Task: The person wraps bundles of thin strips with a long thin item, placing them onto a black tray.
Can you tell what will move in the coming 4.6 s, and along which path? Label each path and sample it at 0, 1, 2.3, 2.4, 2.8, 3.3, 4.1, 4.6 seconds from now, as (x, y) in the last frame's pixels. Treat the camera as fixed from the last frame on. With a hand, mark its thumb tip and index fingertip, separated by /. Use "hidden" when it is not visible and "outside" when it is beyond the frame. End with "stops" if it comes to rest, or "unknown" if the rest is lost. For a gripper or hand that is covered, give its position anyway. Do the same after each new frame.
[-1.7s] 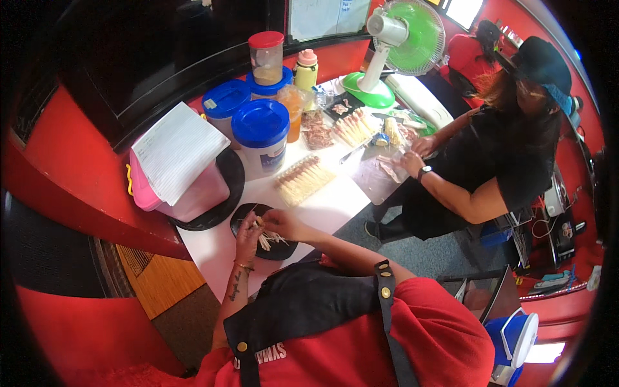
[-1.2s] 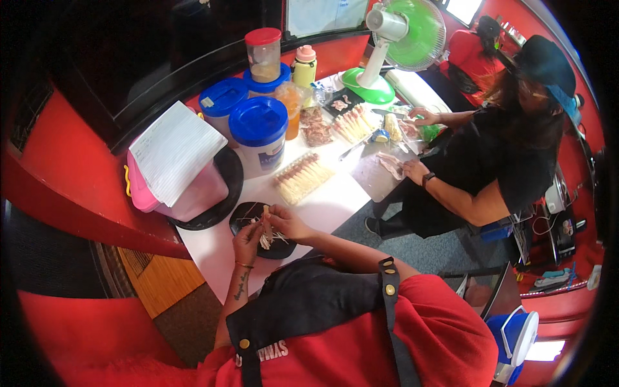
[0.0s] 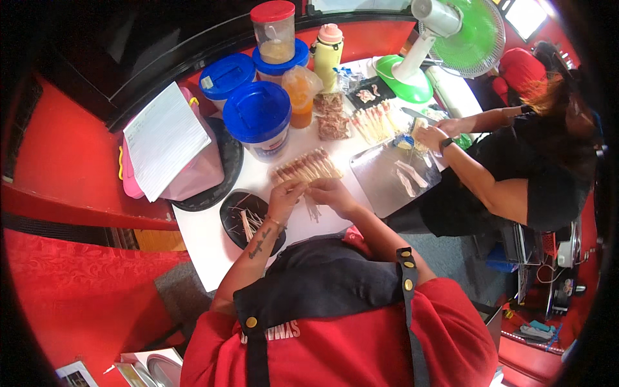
small bundle of enoki mushrooms: (311, 204) (377, 186) stops
thin slice of raw meat: hidden hidden hidden hidden hidden hidden (338, 96) (350, 113)
left hand: (303, 185)/(305, 184) (293, 192)/(295, 186) (273, 234)/(270, 230) (271, 236)/(268, 233) (266, 241)/(263, 239) (265, 241)/(262, 238) (276, 225)/(271, 220) (341, 111)/(344, 112)
right hand: (308, 190)/(307, 194) (371, 179)/(370, 179) (319, 103)/(321, 101) (320, 103)/(322, 102) (320, 98)/(325, 100) (317, 102)/(322, 96) (342, 88)/(339, 91) (356, 108)/(354, 111)

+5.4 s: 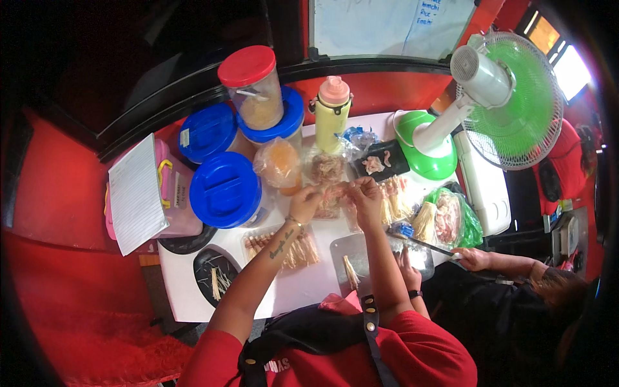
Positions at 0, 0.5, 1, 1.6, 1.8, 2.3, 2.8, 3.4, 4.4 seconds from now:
thin slice of raw meat: (336, 191) (361, 186) (350, 197) (309, 268) (302, 295) (305, 304) (305, 282) (336, 274) (349, 265)
left hand: (321, 193)/(323, 191) (326, 193)/(320, 190) (335, 203)/(344, 195) (305, 278)/(307, 268) (302, 306)/(303, 296) (301, 303)/(302, 293) (304, 288)/(305, 282) (335, 276)/(332, 270) (343, 271)/(340, 268)
right hand: (352, 185)/(357, 184) (368, 179)/(371, 175) (354, 207)/(351, 190) (297, 289)/(304, 251) (296, 306)/(298, 275) (308, 318)/(303, 306) (339, 286)/(341, 280) (355, 264)/(359, 261) (350, 274)/(353, 271)

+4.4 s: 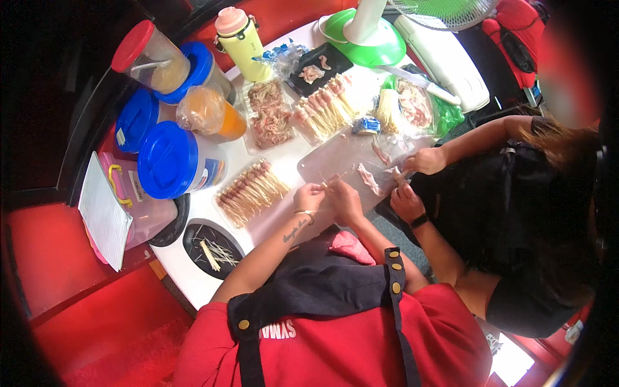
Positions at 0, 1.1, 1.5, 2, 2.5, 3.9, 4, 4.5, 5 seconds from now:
left hand: (324, 191)/(320, 190) (320, 196)/(313, 191) (320, 194)/(314, 188) (319, 194)/(320, 190) (323, 191)/(322, 186) (324, 189)/(321, 185) (323, 190)/(321, 186) (322, 183)/(318, 176) (323, 188)/(323, 186)

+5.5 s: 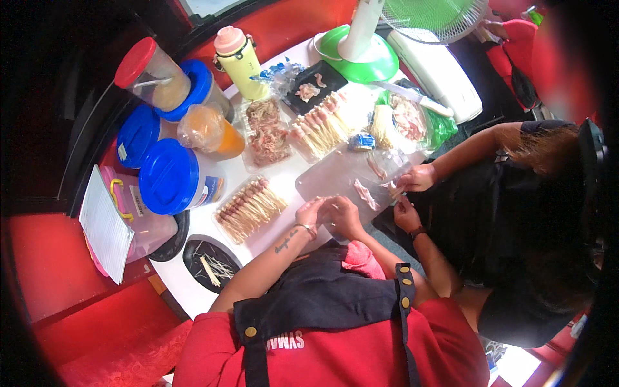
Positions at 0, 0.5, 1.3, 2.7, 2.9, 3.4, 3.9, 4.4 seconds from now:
right hand: (330, 208)/(330, 204) (327, 214)/(328, 202) (327, 205)/(328, 201) (325, 212)/(325, 199) (324, 212)/(326, 207) (319, 206)/(321, 215) (328, 203)/(323, 213) (321, 203)/(323, 208)

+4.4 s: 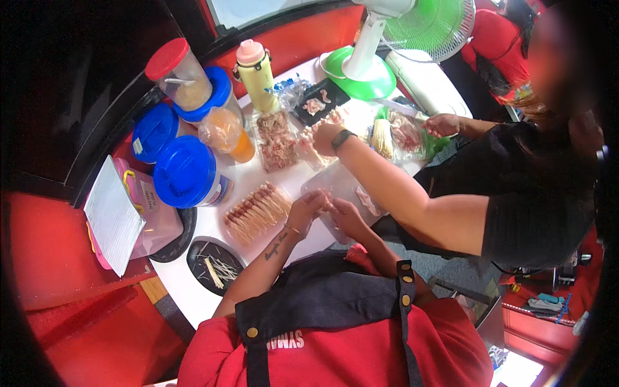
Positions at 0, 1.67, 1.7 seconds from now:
small bundle of enoki mushrooms: (330, 205) (253, 254) (254, 254)
thin slice of raw meat: (327, 198) (247, 247) (248, 247)
left hand: (323, 199)/(325, 192) (237, 240)/(242, 237) (238, 241)/(243, 236)
right hand: (326, 206)/(328, 212) (252, 259)/(252, 242) (253, 258)/(253, 243)

